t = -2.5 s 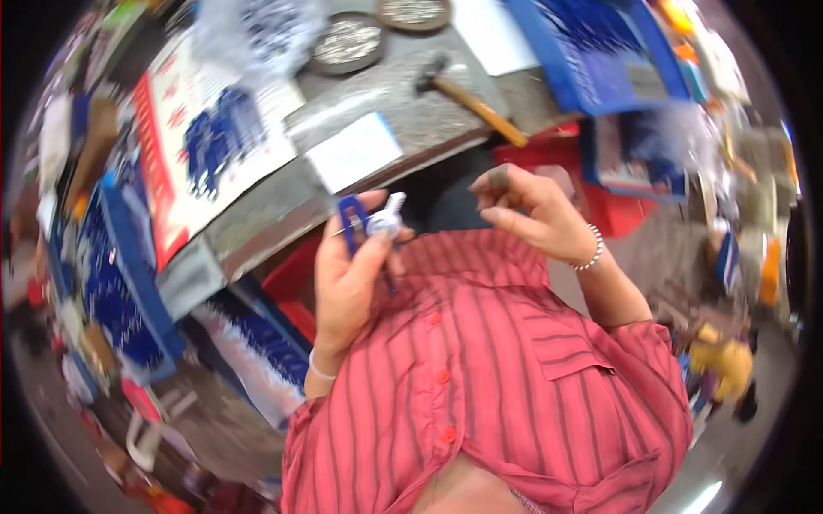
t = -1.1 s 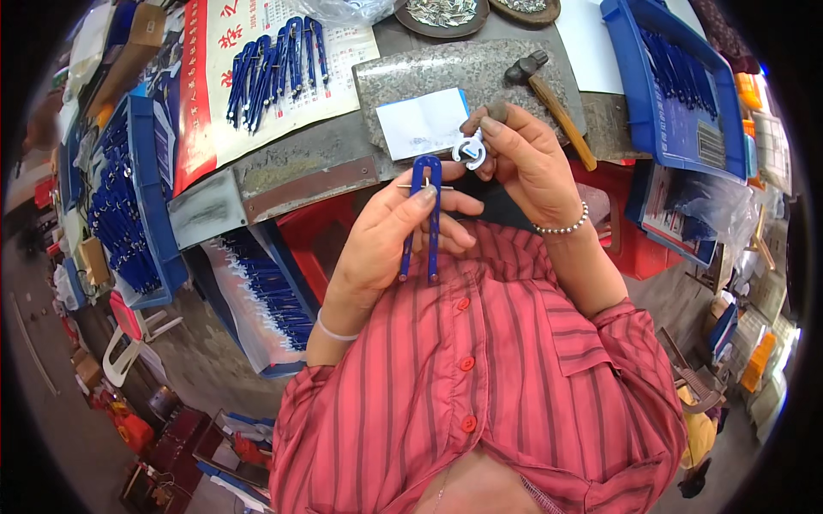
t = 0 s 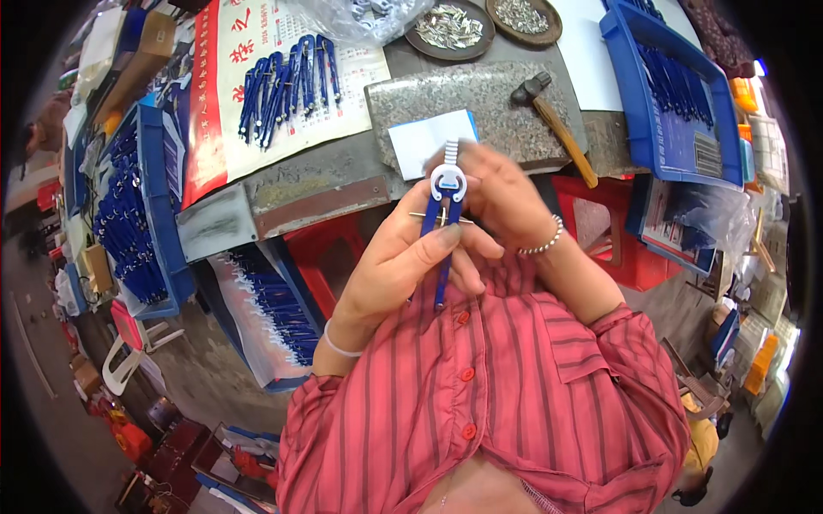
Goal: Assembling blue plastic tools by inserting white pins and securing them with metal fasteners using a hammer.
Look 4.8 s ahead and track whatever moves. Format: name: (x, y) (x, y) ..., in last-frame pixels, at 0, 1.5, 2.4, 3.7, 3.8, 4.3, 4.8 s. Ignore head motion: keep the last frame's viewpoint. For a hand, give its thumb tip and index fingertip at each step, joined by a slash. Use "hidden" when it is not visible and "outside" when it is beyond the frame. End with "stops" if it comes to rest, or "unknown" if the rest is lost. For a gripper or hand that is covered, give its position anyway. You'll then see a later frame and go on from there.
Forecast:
blue plastic compass body: (440, 231) (431, 235) (453, 221) (450, 216) (451, 216) (444, 212) (413, 200)
white plastic compass head: (447, 179) (444, 185) (486, 150) (462, 166) (462, 166) (456, 165) (417, 149)
left hand: (452, 228)/(468, 185) (441, 231)/(462, 191) (461, 209)/(480, 177) (456, 208)/(471, 176) (456, 208)/(472, 177) (452, 204)/(465, 178) (423, 191)/(435, 155)
right hand: (453, 166)/(433, 175) (513, 176)/(487, 166) (503, 123)/(479, 135) (474, 133)/(455, 151) (473, 133)/(454, 153) (466, 132)/(447, 146) (580, 388)/(563, 407)

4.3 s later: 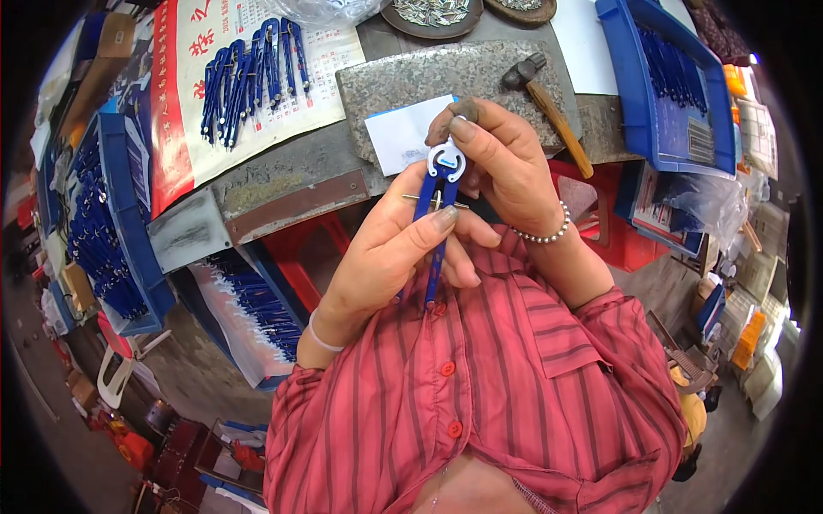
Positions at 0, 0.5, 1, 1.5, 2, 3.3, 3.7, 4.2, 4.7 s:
blue plastic compass body: (433, 212) (398, 200) (413, 207) (420, 206) (422, 202) (404, 199) (406, 202) (410, 200) (417, 197)
white plastic compass head: (446, 159) (401, 141) (421, 155) (427, 151) (430, 151) (407, 146) (408, 149) (414, 147) (419, 145)
small metal fastener: hidden hidden hidden hidden hidden (443, 66) (451, 109) (431, 162) (422, 158)
left hand: (443, 205)/(455, 171) (410, 192)/(421, 146) (420, 205)/(433, 163) (428, 198)/(437, 159) (430, 199)/(440, 159) (412, 194)/(421, 151) (414, 194)/(422, 151) (420, 191)/(420, 149) (431, 191)/(428, 148)
right hand: (458, 123)/(436, 138) (587, 425)/(574, 463) (454, 111)/(419, 110) (428, 105)/(406, 140) (432, 109)/(411, 139) (454, 60)/(440, 39) (466, 122)/(447, 91) (453, 162)/(451, 149) (434, 165)/(439, 152)

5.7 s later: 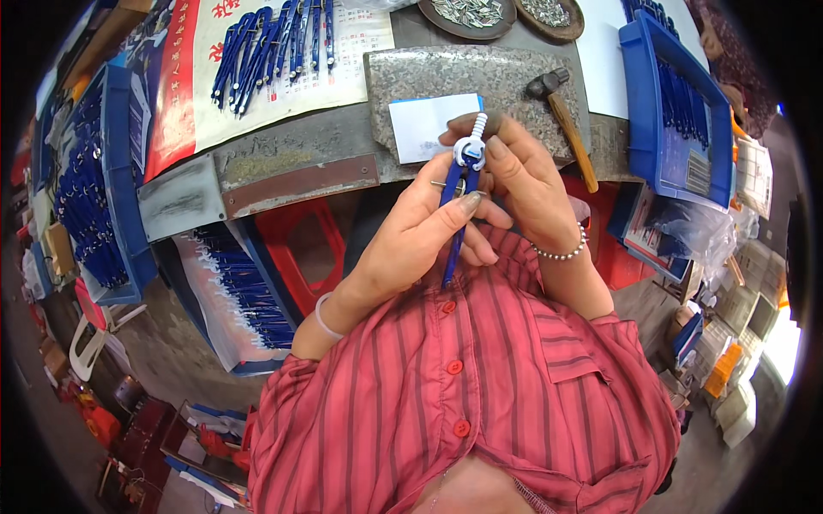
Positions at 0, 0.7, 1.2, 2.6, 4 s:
blue plastic compass body: (458, 199) (443, 189) (407, 186) (421, 172) (375, 198)
white plastic compass head: (471, 150) (455, 140) (410, 141) (428, 124) (375, 147)
left hand: (468, 193)/(476, 157) (457, 189)/(459, 148) (418, 182)/(425, 145) (434, 162)/(440, 133) (382, 190)/(389, 150)
right hand: (491, 142)/(459, 127) (488, 96)/(474, 92) (480, 2)/outside (472, 96)/(471, 89) (464, 74)/(470, 65)

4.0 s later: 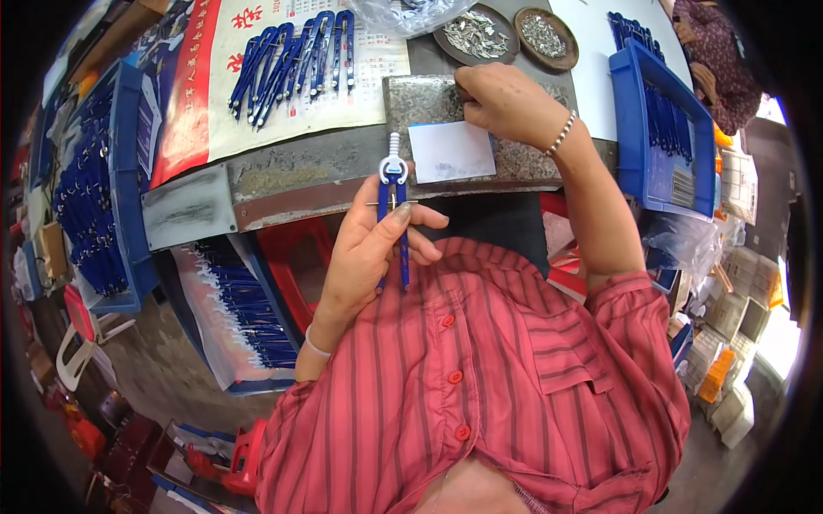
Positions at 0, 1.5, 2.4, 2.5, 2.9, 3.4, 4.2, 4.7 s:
blue plastic compass body: (392, 215) (446, 204) (443, 202) (445, 203) (452, 202) (456, 203) (459, 206) (447, 210)
white plastic compass head: (393, 167) (451, 157) (449, 159) (452, 160) (458, 157) (462, 160) (469, 164) (454, 166)
left hand: (401, 207)/(405, 170) (457, 195)/(462, 168) (457, 196)/(453, 165) (457, 198)/(453, 167) (464, 196)/(468, 173) (465, 198)/(465, 169) (472, 202)/(474, 174) (458, 199)/(473, 190)
right hand: (472, 102)/(477, 93) (471, 171)/(475, 162) (468, 182)/(470, 172) (469, 181)/(472, 170) (478, 174)/(482, 164) (484, 174)/(482, 152) (478, 178)/(456, 165) (552, 153)/(556, 128)

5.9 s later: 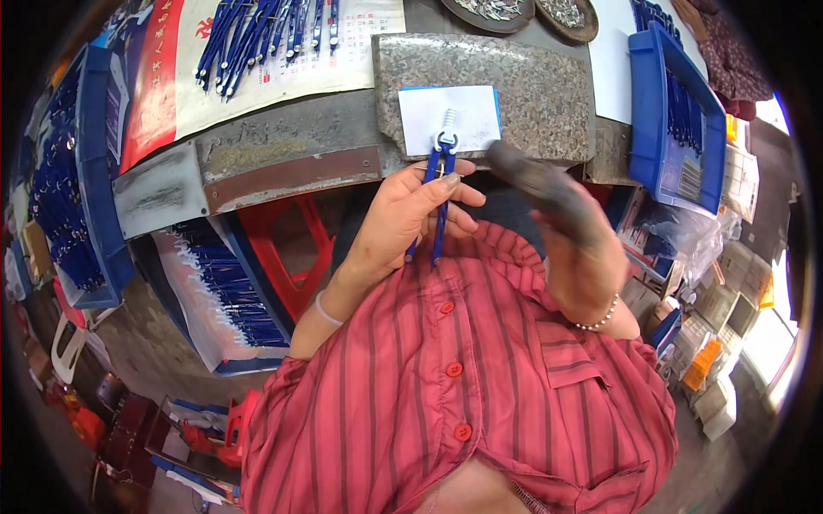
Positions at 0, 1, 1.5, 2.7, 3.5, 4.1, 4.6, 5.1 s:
blue plastic compass body: (437, 184) (433, 187) (438, 183) (441, 191) (488, 169) (481, 170) (468, 170) (459, 185)
white plastic compass head: (446, 139) (443, 136) (446, 138) (440, 138) (488, 108) (474, 112) (461, 117) (449, 128)
wooden-handled hammer: (550, 199) (486, 173) (500, 164) (574, 131) stops
left hand: (448, 175)/(466, 175) (447, 179)/(466, 180) (449, 177)/(467, 173) (459, 186)/(477, 169) (479, 205)/(482, 172) (478, 206)/(478, 181) unknown
right hand: (527, 221)/(524, 165) (512, 208)/(489, 145) (511, 197)/(502, 138) (509, 221)/(504, 206) (496, 222)/(489, 222) (495, 221)/(495, 222) (487, 228)/(486, 222) (478, 244)/(473, 228)

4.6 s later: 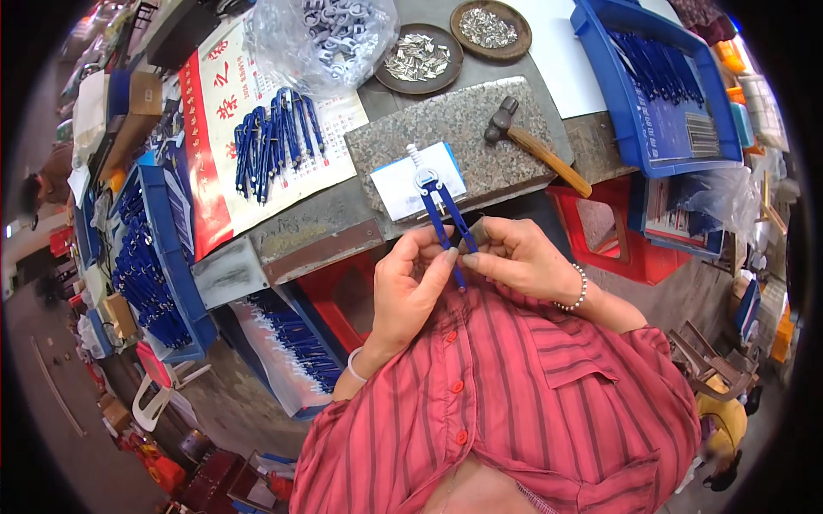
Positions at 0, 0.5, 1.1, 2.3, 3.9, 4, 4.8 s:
blue plastic compass body: (445, 218) (432, 234) (280, 339) (282, 307) hidden hidden hidden
white plastic compass head: (426, 177) (410, 193) (254, 350) (256, 311) hidden hidden hidden
right hand: (472, 262)/(473, 257) (460, 278)/(457, 265) (543, 470)/(538, 475) (528, 478)/(493, 488) (429, 479)/(415, 481) (433, 480)/(420, 483) (456, 473)/(427, 477)

